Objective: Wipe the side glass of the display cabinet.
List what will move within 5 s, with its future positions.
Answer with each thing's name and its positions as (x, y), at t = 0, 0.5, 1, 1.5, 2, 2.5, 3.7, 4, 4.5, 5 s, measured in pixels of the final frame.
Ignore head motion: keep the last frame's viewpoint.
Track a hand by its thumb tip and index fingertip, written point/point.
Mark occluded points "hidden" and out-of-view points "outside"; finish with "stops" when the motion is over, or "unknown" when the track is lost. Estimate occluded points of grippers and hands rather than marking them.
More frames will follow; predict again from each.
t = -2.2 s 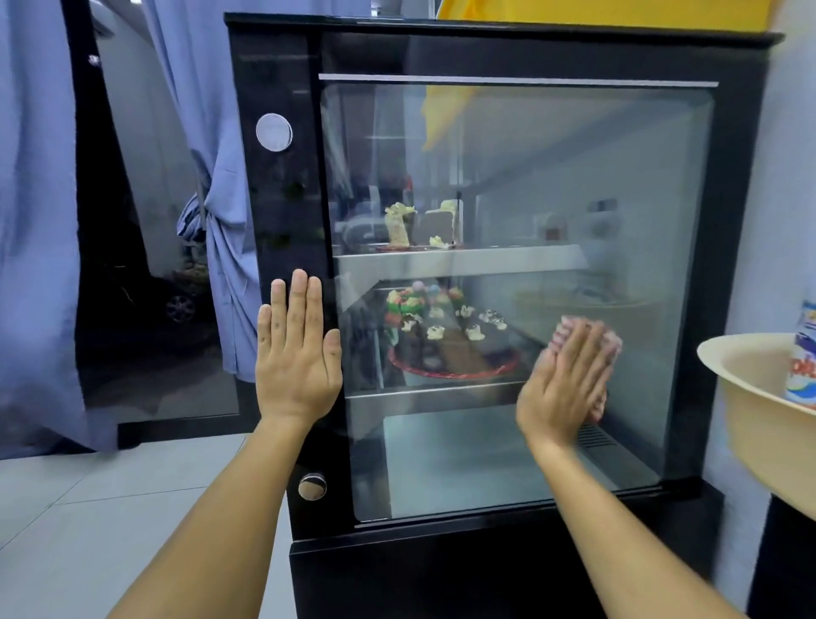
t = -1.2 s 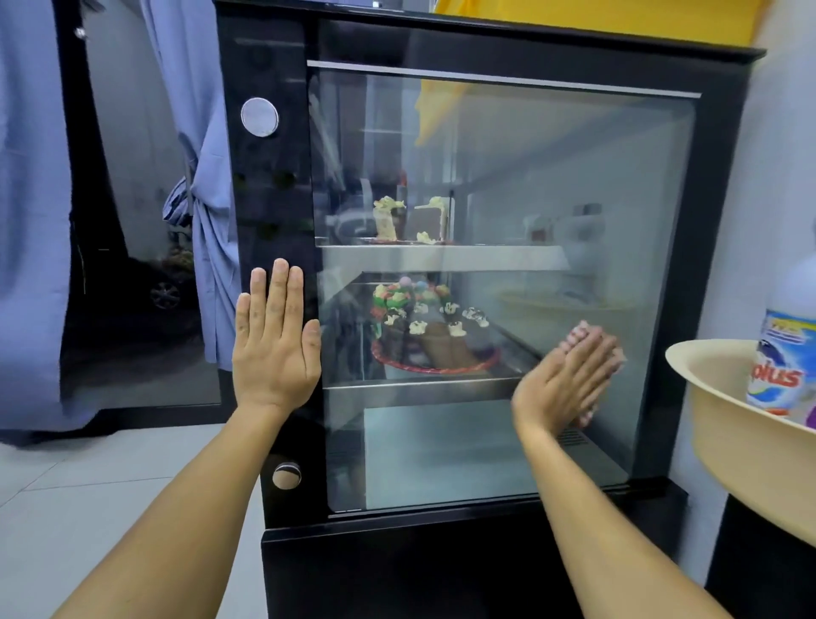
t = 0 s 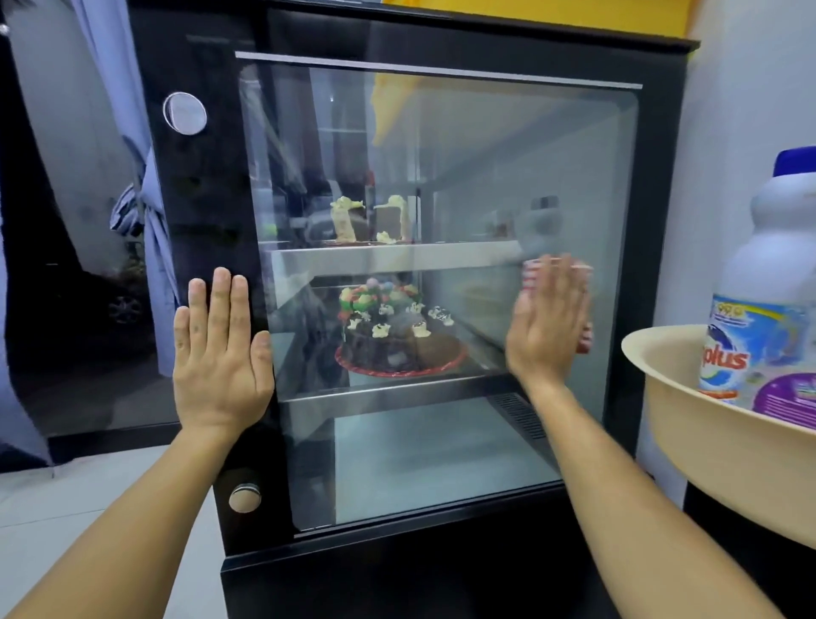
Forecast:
red-and-white checkered cloth: (561, 296) (618, 296) (624, 304) (535, 315) (434, 352) (416, 373) (252, 408) (253, 417) (258, 454) (348, 436)
left hand: (255, 331)/(224, 278) (255, 332)/(225, 280) (254, 333)/(226, 280) (253, 332)/(225, 281) (252, 331)/(226, 281) (251, 331)/(227, 281) (252, 268)/(259, 210) (252, 267)/(260, 212) (250, 269)/(256, 214) (252, 344)/(229, 292)
right hand: (532, 295)/(557, 260) (599, 286)/(630, 267) (611, 282)/(643, 267) (506, 319)/(527, 281) (401, 371)/(409, 327) (385, 399)/(370, 361) (232, 457)/(191, 415) (224, 470)/(186, 428) (237, 511)/(195, 476) (316, 466)/(308, 422)

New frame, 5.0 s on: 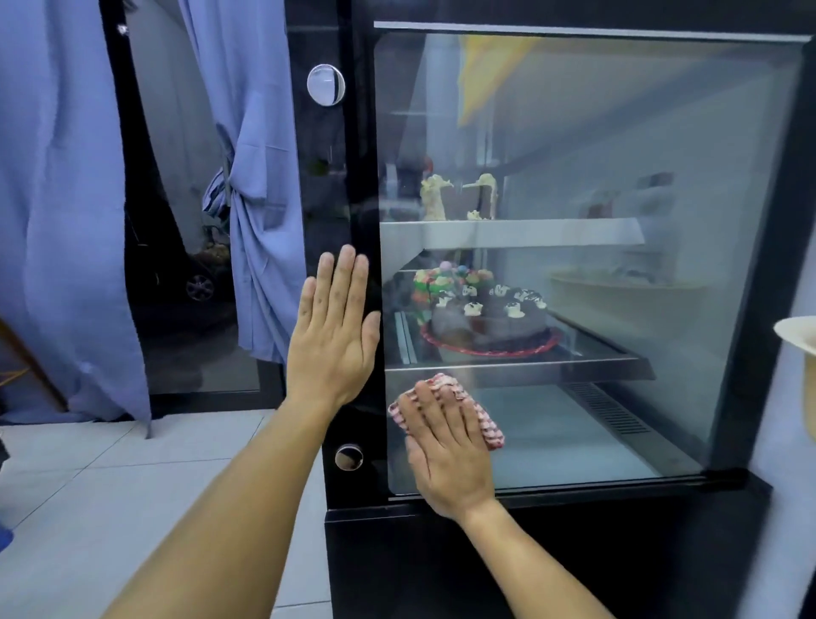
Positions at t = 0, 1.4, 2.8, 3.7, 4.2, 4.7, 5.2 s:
red-and-white checkered cloth: (446, 408) (437, 377) (624, 324) (744, 430) (703, 404) (596, 395) (525, 384)
left hand: (366, 311)/(350, 260) (367, 336)/(348, 287) stops
right hand: (414, 434)/(409, 392) (404, 401)/(393, 359) (595, 332)/(608, 289) (742, 420)/(763, 431) (675, 391)/(711, 371) (564, 398)/(588, 359) (490, 396)/(509, 353)

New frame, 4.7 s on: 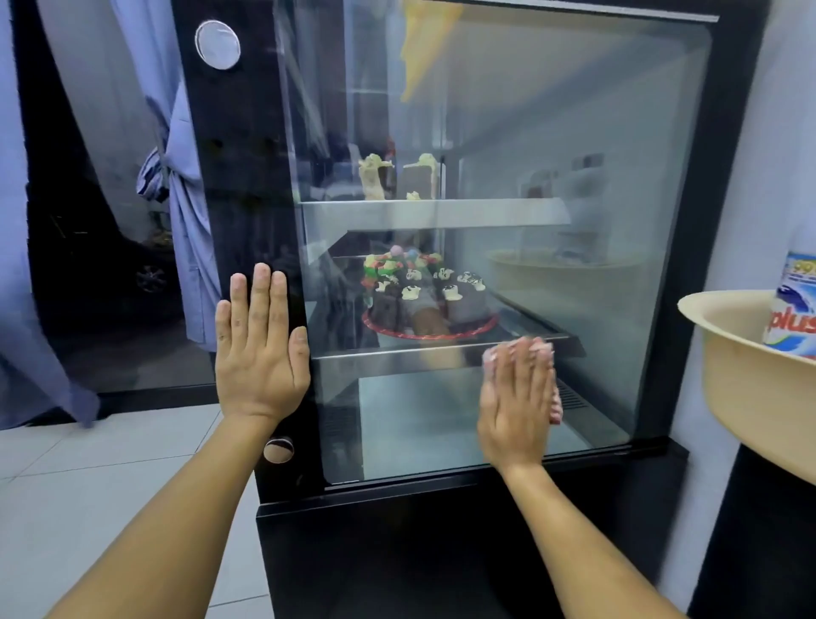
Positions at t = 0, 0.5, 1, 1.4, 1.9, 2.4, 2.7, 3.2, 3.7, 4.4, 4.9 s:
red-and-white checkered cloth: (525, 374) (455, 366) (398, 361) (332, 405) (328, 437) (313, 463) (301, 459) (307, 460) (334, 457) (467, 385) (502, 391)
left hand: (291, 325)/(266, 274) (291, 326)/(268, 275) (297, 292)/(325, 247) (298, 288)/(323, 243) (298, 287)/(323, 241) (298, 285)/(322, 240) (299, 286)/(323, 242) (299, 285)/(325, 241) (300, 285)/(324, 241) (295, 320)/(293, 270) (296, 343)/(285, 296)
right hand: (496, 379)/(518, 339) (422, 380)/(438, 336) (369, 380)/(375, 333) (310, 446)/(283, 405) (316, 484)/(286, 447) (308, 519)/(271, 487) (295, 518)/(260, 487) (294, 522)/(263, 489) (321, 506)/(290, 469) (437, 393)/(461, 352) (472, 390)/(509, 360)

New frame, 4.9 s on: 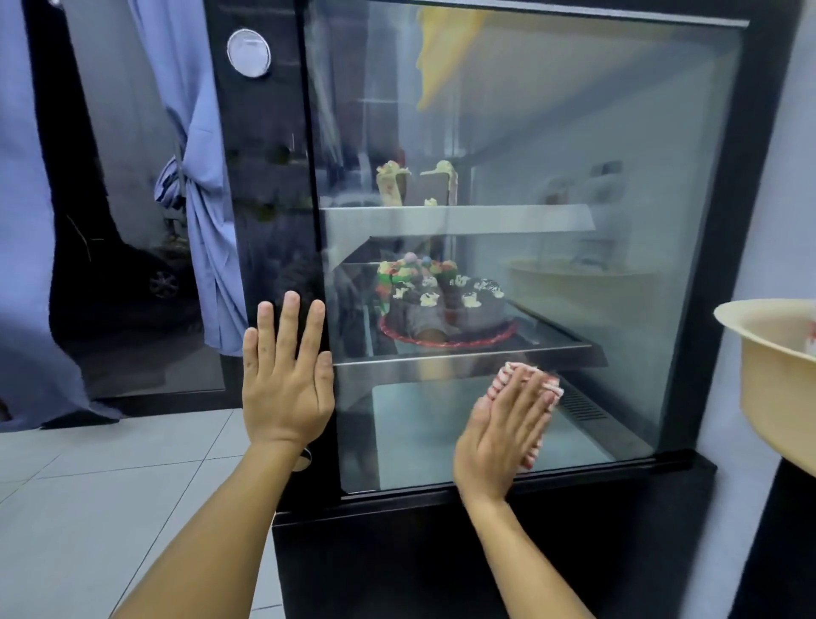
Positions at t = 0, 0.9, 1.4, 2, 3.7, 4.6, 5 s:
red-and-white checkered cloth: (525, 402) (577, 417) (578, 419) (605, 333) (683, 431) (574, 413) (492, 401)
right hand: (494, 400)/(532, 370) (550, 412)/(590, 386) (538, 403)/(584, 395) (568, 342)/(593, 303) (692, 418)/(712, 432) (533, 401)/(588, 391) (450, 430)/(468, 375)

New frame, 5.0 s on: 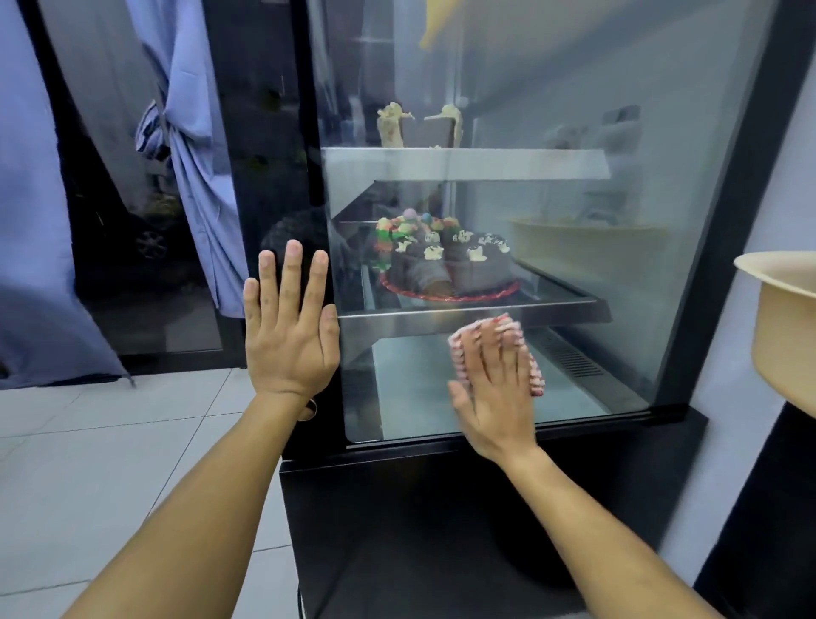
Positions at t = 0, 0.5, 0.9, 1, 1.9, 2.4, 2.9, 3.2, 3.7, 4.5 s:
red-and-white checkered cloth: (497, 354) (434, 356) (351, 414) (374, 422) (367, 404) (351, 410) (412, 413) (356, 420) (411, 414) (429, 405)
left hand: (321, 304)/(308, 253) (324, 287)/(331, 233) (322, 288)/(330, 234) (322, 288)/(329, 234) (321, 288)/(328, 235) (321, 289)/(328, 236) (321, 289)/(327, 235) (321, 289)/(327, 236) (324, 292)/(326, 238) (328, 297)/(322, 244)
right hand: (454, 381)/(474, 328) (399, 387)/(418, 331) (339, 476)/(308, 433) (367, 482)/(333, 443) (360, 452)/(323, 428) (332, 463)/(297, 435) (395, 453)/(365, 423) (337, 466)/(308, 429) (387, 469)/(363, 426) (393, 436)/(386, 391)

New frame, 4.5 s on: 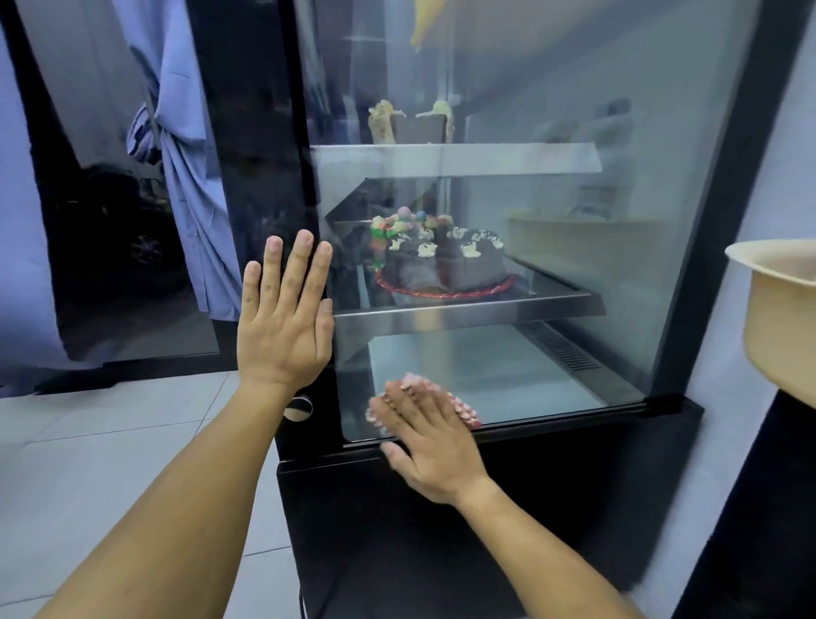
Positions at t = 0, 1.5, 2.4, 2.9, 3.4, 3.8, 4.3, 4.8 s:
red-and-white checkered cloth: (425, 402) (516, 382) (605, 324) (559, 329) (694, 373) (448, 406) (674, 373) (490, 397)
right hand: (389, 434)/(382, 389) (485, 372)/(521, 345) (573, 324)/(598, 286) (521, 324)/(557, 294) (691, 360)/(708, 374) (464, 384)/(498, 406) (672, 369)/(690, 377) (470, 394)/(508, 397)

